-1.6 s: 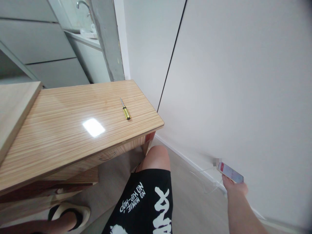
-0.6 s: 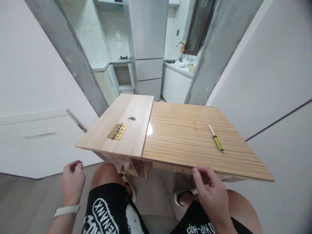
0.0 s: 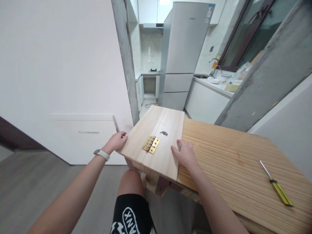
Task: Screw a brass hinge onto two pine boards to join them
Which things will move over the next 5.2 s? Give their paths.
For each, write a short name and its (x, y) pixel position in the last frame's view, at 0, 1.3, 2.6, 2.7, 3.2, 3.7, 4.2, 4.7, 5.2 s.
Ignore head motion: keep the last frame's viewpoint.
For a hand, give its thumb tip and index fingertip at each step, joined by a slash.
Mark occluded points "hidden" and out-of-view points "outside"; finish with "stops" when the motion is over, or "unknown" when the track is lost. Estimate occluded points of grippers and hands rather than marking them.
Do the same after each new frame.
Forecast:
yellow and black screwdriver: (278, 187) (266, 177) (166, 149) stops
pine board: (140, 132) (142, 132) (140, 131) (140, 131) (140, 130) (142, 131) (161, 138) (191, 147) (216, 154)
pine board: (167, 140) (167, 141) (167, 139) (167, 139) (167, 140) (169, 141) (189, 149) (213, 156) (230, 163)
left hand: (127, 137)/(127, 135) (127, 138)/(128, 136) (129, 136)/(131, 135) (129, 136)/(131, 136) (129, 136)/(130, 135) (131, 136)/(132, 136) (146, 143)/(147, 143) (167, 151)/(167, 152) (180, 156)/(180, 157)
right hand: (174, 146)/(176, 142) (262, 178)/(261, 178) (177, 145)/(178, 148) (176, 145)/(177, 148) (176, 146)/(178, 148) (178, 146)/(179, 149) (201, 156)/(201, 157) (229, 166)/(229, 166) (251, 174)/(250, 173)

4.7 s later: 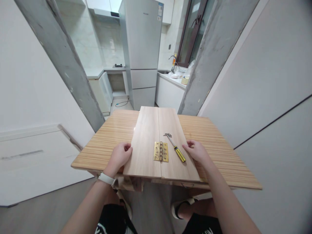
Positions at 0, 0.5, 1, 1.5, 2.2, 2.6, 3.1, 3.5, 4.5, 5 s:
yellow and black screwdriver: (178, 151) (178, 151) (188, 151) (194, 150) (197, 144) stops
pine board: (145, 140) (159, 141) (160, 133) stops
pine board: (173, 141) (185, 143) (186, 140) stops
brass hinge: (161, 151) (161, 151) (161, 151) (172, 153) (171, 149) (173, 139) (171, 141) (163, 142) (175, 143) (176, 142)
left hand: (132, 148)/(133, 148) (144, 149)/(145, 150) (170, 164)/(169, 140) (172, 164)/(176, 141) (170, 150)/(163, 134) (171, 141)/(170, 140) (171, 142)/(169, 139) (171, 142)/(171, 141) (178, 145)/(179, 144) (177, 142)/(176, 140)
right hand: (184, 145)/(184, 146) (196, 147)/(196, 147) (189, 154)/(189, 154) (193, 150)/(195, 152) (177, 150)/(177, 153) (183, 145)/(181, 145) (184, 147)/(181, 146) (166, 162)/(162, 153) (185, 151)/(183, 151) (189, 146)/(187, 146)

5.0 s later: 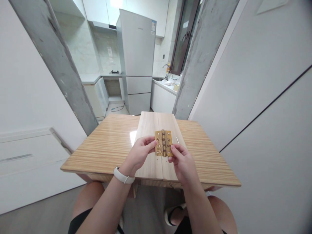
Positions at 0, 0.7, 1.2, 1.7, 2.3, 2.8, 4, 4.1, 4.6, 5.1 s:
brass hinge: (164, 143) (162, 155) (163, 153) stops
left hand: (160, 141)/(161, 140) (157, 152)/(157, 147) (157, 150)/(159, 150) (158, 163)/(158, 139) (157, 159)/(159, 139) stops
right hand: (171, 145)/(171, 146) (166, 155)/(168, 158) (168, 155)/(168, 158) (163, 162)/(164, 152) (164, 161)/(164, 151) (168, 159)/(169, 148) stops

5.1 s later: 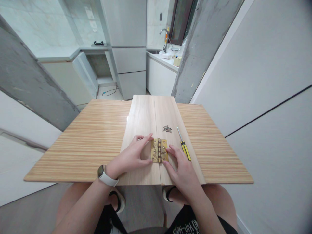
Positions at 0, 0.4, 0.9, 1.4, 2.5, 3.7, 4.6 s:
left hand: (152, 160)/(154, 133) (151, 160)/(155, 134) (152, 160)/(155, 134) (151, 160)/(154, 133) (151, 160)/(155, 134) (153, 156)/(153, 136) (155, 141)/(158, 141)

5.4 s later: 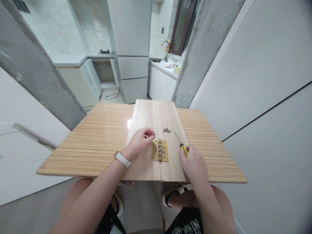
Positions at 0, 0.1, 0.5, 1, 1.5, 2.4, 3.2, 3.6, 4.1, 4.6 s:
yellow and black screwdriver: (183, 148) (189, 147) (197, 142) (191, 142) (181, 138) (167, 125) (161, 126) stops
small dark screw: (154, 135) (155, 136) (157, 137) (157, 137) (157, 138) (157, 139) stops
left hand: (154, 137)/(155, 137) (155, 137)/(156, 137) (158, 139)/(157, 139) (157, 141)/(157, 141) (156, 141)/(157, 142) (156, 141)/(157, 143) (158, 146)/(157, 140) stops
right hand: (183, 149)/(185, 152) (188, 147)/(188, 149) (198, 142)/(198, 141) (193, 141)/(192, 139) (180, 136)/(181, 135) (164, 128)/(164, 115) (157, 123)/(157, 120) (159, 118)/(156, 118) (155, 118)/(157, 117) (156, 120)/(154, 118)

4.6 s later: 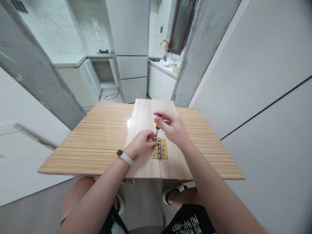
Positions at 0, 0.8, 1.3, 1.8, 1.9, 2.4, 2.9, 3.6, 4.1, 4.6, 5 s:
left hand: (156, 143)/(156, 139) (156, 143)/(154, 140) (156, 143)/(155, 140) (156, 143)/(155, 140) (156, 143)/(155, 140) (156, 143)/(155, 140) (156, 143)/(155, 140) (146, 140)/(148, 143) (159, 152)/(158, 133) (160, 159)/(157, 137) (160, 159)/(156, 137)
right hand: (155, 118)/(153, 116) (152, 120)/(151, 119) (158, 118)/(155, 116) (156, 120)/(153, 118) (156, 120)/(154, 118) (158, 119)/(155, 115) (155, 120)/(156, 118) (154, 121)/(163, 120) (158, 118)/(153, 114) (156, 121)/(153, 117) (153, 122)/(160, 121)

